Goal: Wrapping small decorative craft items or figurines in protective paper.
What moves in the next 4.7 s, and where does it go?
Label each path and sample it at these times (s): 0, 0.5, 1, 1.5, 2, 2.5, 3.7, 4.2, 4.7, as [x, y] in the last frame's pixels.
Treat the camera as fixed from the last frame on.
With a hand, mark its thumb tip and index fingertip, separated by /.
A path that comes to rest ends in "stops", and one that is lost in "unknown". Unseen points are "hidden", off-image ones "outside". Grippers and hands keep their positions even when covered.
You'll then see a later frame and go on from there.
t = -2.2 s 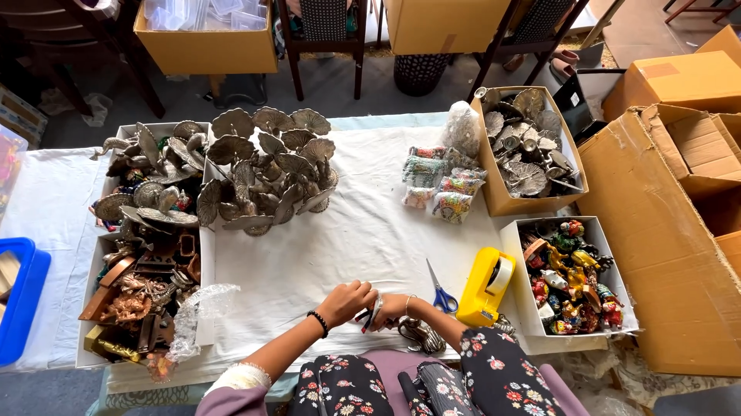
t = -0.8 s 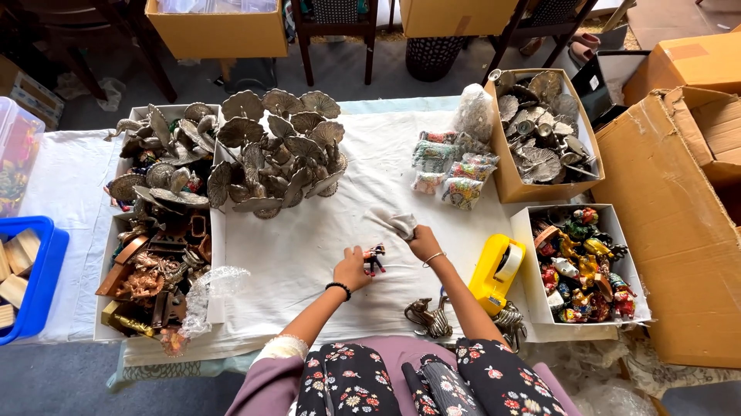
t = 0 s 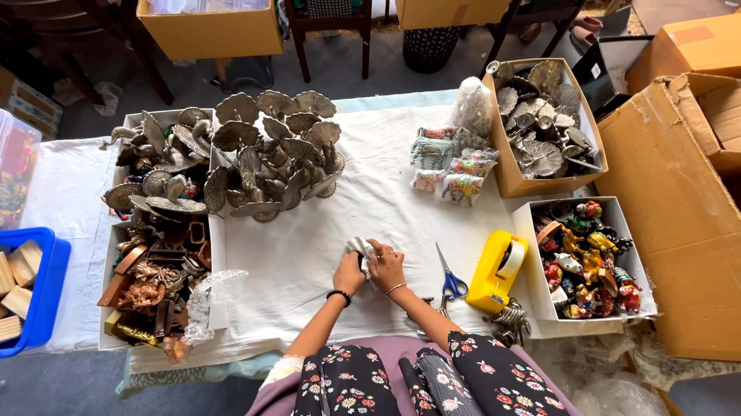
small black and red painted animal figurine: [364, 266] [372, 269] [368, 272] [365, 276] [368, 273] hidden [367, 268] [356, 257] [356, 247]
crumpled white cloth: [362, 248] [387, 249] [378, 252] [370, 255] [387, 259] [361, 256] [368, 258] [363, 252] [357, 237]
left hand: [364, 266]/[360, 258] [366, 271]/[369, 259] [369, 274]/[366, 261] [368, 278]/[361, 270] [366, 278]/[360, 271] [363, 280]/[358, 273] [369, 278]/[358, 279] [354, 259]/[350, 261] [357, 254]/[350, 258]
right hand: [369, 259]/[367, 245] [374, 253]/[374, 256] [364, 259]/[370, 260] [367, 229]/[376, 249] [409, 225]/[398, 248] [356, 249]/[363, 255] [367, 262]/[371, 258] [374, 260]/[376, 258] [361, 244]/[361, 238]

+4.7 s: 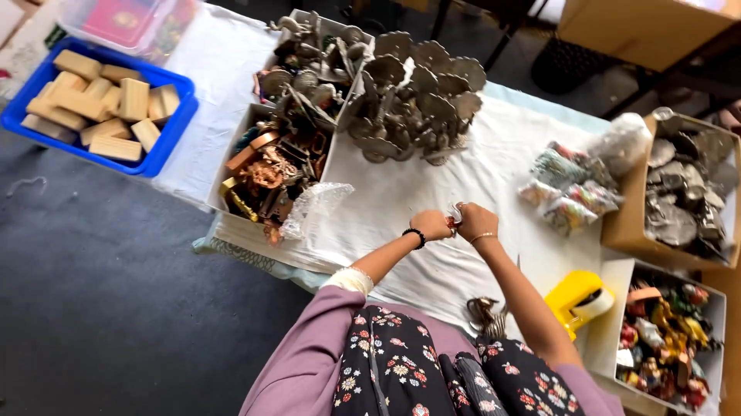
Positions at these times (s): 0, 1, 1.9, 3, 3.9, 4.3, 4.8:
small black and red painted animal figurine: [450, 223] hidden [441, 235] [433, 246] [412, 257] hidden hidden
crumpled white cloth: [456, 214] [421, 206] [453, 233] [471, 233] [414, 233] [437, 236] [446, 244]
left hand: [448, 230]/[440, 231] [424, 207]/[441, 210] [435, 233]/[439, 237] [427, 231]/[441, 241] [416, 231]/[433, 234] [432, 229]/[449, 236] [447, 232]/[449, 223]
right hand: [459, 222]/[460, 217] [430, 215]/[432, 197] [474, 229]/[459, 230] [472, 236]/[481, 234] [426, 241]/[425, 239] [449, 227]/[458, 214] [465, 237]/[461, 222]

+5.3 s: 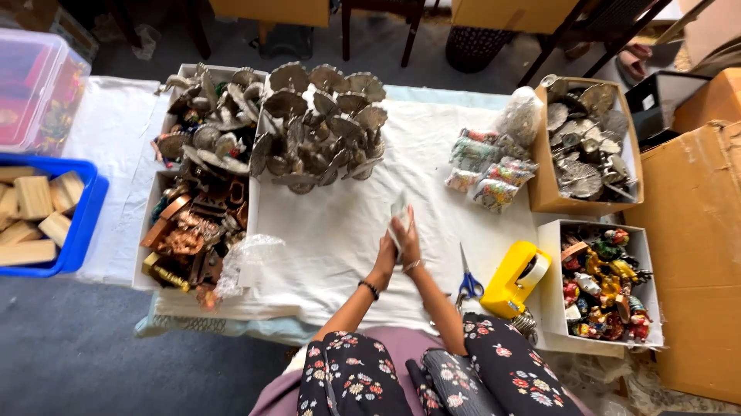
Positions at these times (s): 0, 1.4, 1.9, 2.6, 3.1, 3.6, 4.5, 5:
small black and red painted animal figurine: hidden [406, 266] [418, 253] [400, 265] [417, 257] [401, 254] stops
crumpled white cloth: [398, 222] [418, 250] [441, 244] [409, 251] [441, 254] [421, 254] stops
left hand: [391, 234]/[392, 222] [408, 250]/[411, 263] [413, 244]/[433, 255] [413, 275]/[408, 275] [426, 268]/[425, 274] [412, 273]/[408, 272] [411, 272]/[403, 274] [407, 274]/[403, 277]
right hand: [399, 220]/[401, 206] [402, 228]/[400, 232] [428, 230]/[423, 231] [387, 244]/[386, 239] [426, 236]/[424, 230] [404, 235]/[410, 229] [402, 239]/[404, 225] [408, 232]/[410, 222]

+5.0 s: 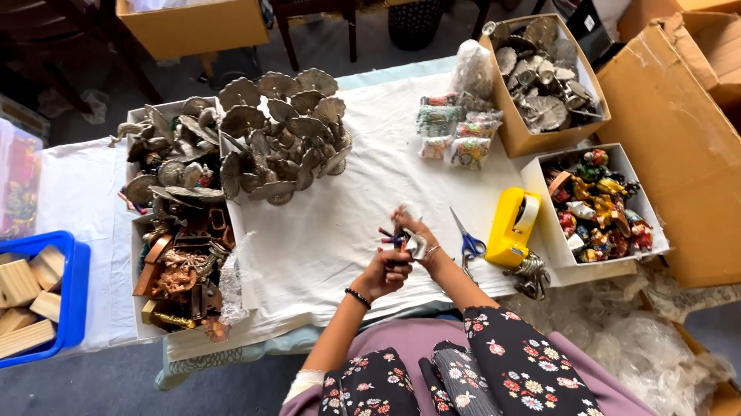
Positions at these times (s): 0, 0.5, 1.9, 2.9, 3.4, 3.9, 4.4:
small black and red painted animal figurine: [396, 244] [383, 230] [382, 231] [383, 235] [390, 230] [380, 225] hidden
crumpled white cloth: [413, 235] [403, 216] [389, 213] [381, 220] [382, 210] [375, 208] [378, 223]
left hand: [407, 258]/[403, 262] [395, 245]/[380, 238] [380, 237]/[381, 222] [385, 237]/[382, 235] [390, 238]/[384, 232] [389, 226]/[379, 226] [381, 228]/[377, 228]
right hand: [398, 218]/[396, 209] [402, 207]/[393, 198] [402, 188]/[388, 190] [387, 214]/[393, 215] [392, 207]/[396, 210] [379, 200]/[388, 207] [381, 222]/[382, 214]

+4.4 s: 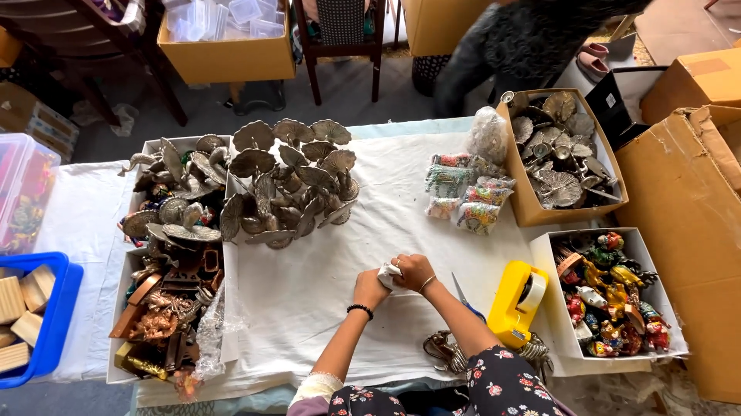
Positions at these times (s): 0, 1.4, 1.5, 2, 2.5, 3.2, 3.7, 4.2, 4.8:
small black and red painted animal figurine: hidden hidden hidden hidden [386, 270] [393, 270] [394, 251] [402, 253] [379, 250]
crumpled white cloth: [389, 274] [396, 271] [394, 270] [390, 274] [404, 258] [408, 256] [433, 236] [418, 249] [394, 248]
left hand: [391, 280]/[387, 278] [391, 277]/[389, 277] [394, 281]/[390, 278] [393, 276]/[392, 276] [393, 262]/[392, 266] [380, 257]/[390, 259] [375, 245]/[387, 247] [386, 249]/[391, 250] [370, 246]/[377, 248]
right hand: [392, 273]/[393, 265] [392, 266]/[393, 259] [390, 262]/[392, 257] [392, 264]/[397, 268] [405, 254]/[401, 250] [402, 252]/[403, 259] [430, 226]/[418, 230] [404, 250]/[410, 255] [376, 253]/[387, 255]

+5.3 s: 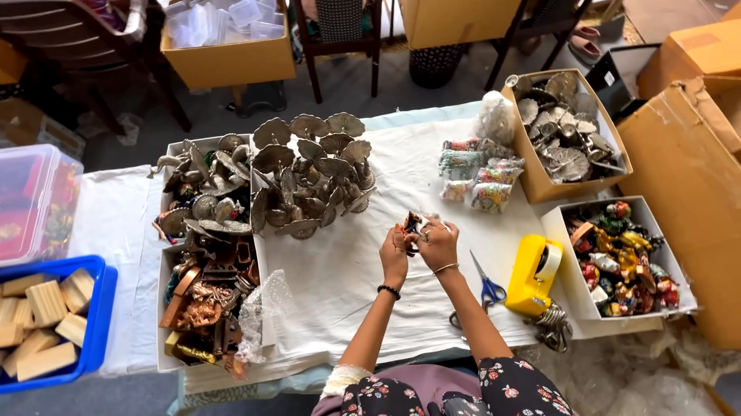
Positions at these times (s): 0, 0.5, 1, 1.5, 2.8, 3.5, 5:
small black and red painted animal figurine: [408, 233] [401, 249] [410, 246] [436, 254] [399, 259] [419, 254] [426, 268]
crumpled white cloth: [423, 228] [402, 224] [425, 242] [431, 269] [416, 248] [427, 248] [429, 254]
left hand: [398, 226]/[410, 232] [387, 230]/[397, 223] [400, 236]/[405, 231] [428, 253]/[432, 243] [405, 260]/[404, 248] [428, 269]/[422, 249] [416, 264]/[419, 262]
right hand: [413, 234]/[420, 236] [405, 241]/[404, 234] [432, 239]/[436, 229] [433, 271]/[435, 271] [412, 276]/[415, 258] [447, 260]/[432, 246] [435, 272]/[438, 271]

